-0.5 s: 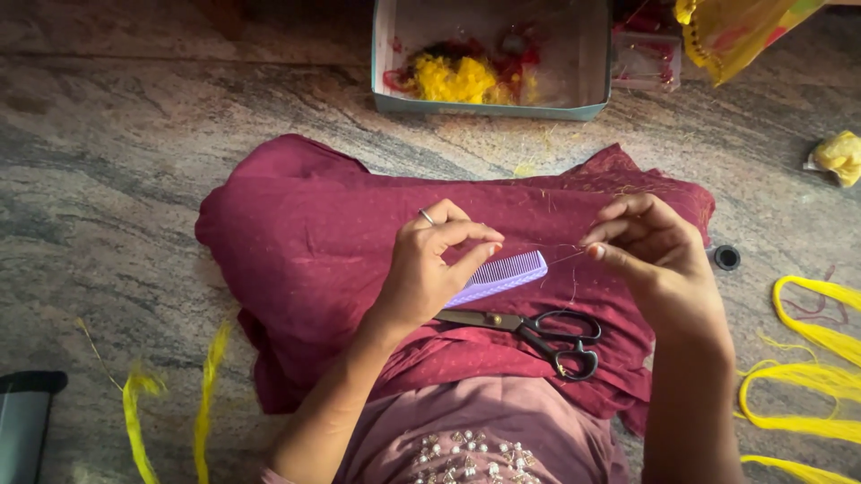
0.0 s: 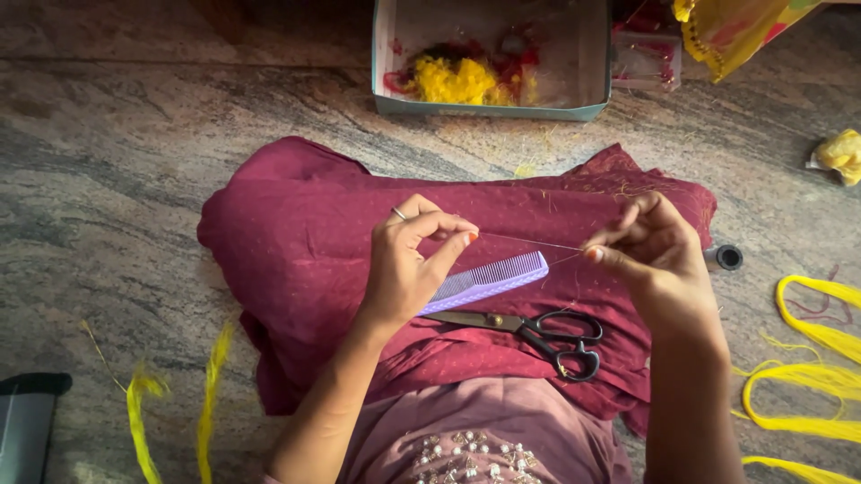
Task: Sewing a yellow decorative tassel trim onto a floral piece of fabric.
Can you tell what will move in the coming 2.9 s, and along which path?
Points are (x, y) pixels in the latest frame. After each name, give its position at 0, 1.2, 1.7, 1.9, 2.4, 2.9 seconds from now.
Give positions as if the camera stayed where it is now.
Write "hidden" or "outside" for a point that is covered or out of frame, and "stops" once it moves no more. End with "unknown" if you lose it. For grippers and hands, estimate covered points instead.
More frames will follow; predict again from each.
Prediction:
thin metallic thread: (554, 246) hidden hidden hidden hidden (762, 344)

